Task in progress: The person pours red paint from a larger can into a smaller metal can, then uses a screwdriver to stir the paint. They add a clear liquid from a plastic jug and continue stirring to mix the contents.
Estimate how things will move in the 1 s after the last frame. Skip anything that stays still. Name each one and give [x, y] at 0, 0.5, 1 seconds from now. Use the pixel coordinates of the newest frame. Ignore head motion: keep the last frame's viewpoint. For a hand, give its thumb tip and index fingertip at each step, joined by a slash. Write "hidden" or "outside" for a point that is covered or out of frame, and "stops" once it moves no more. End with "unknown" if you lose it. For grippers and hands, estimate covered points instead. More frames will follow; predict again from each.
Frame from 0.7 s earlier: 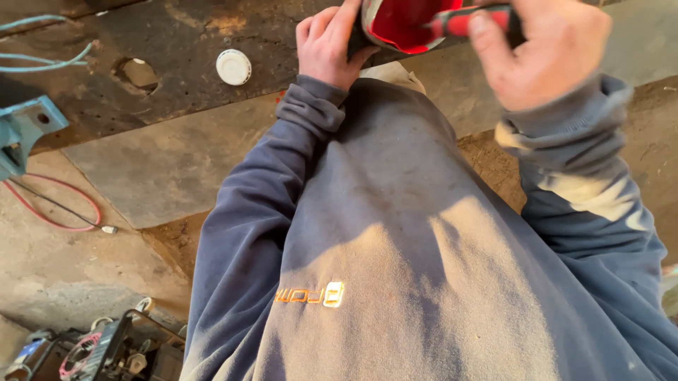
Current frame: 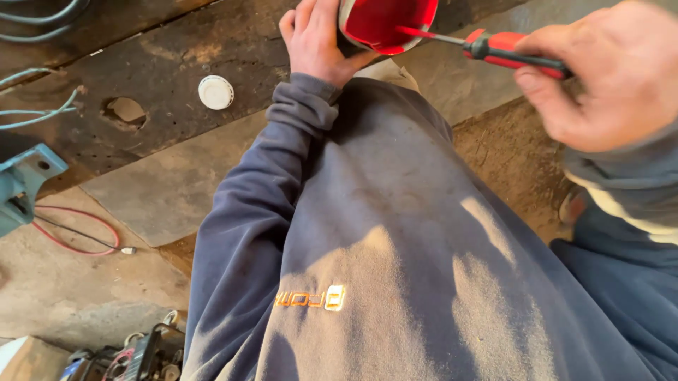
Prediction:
red and black screwdriver: [485, 45] [518, 31] [532, 40]
right hand: [527, 58]/[535, 42] [598, 45]/[604, 23] [603, 53]/[606, 50]

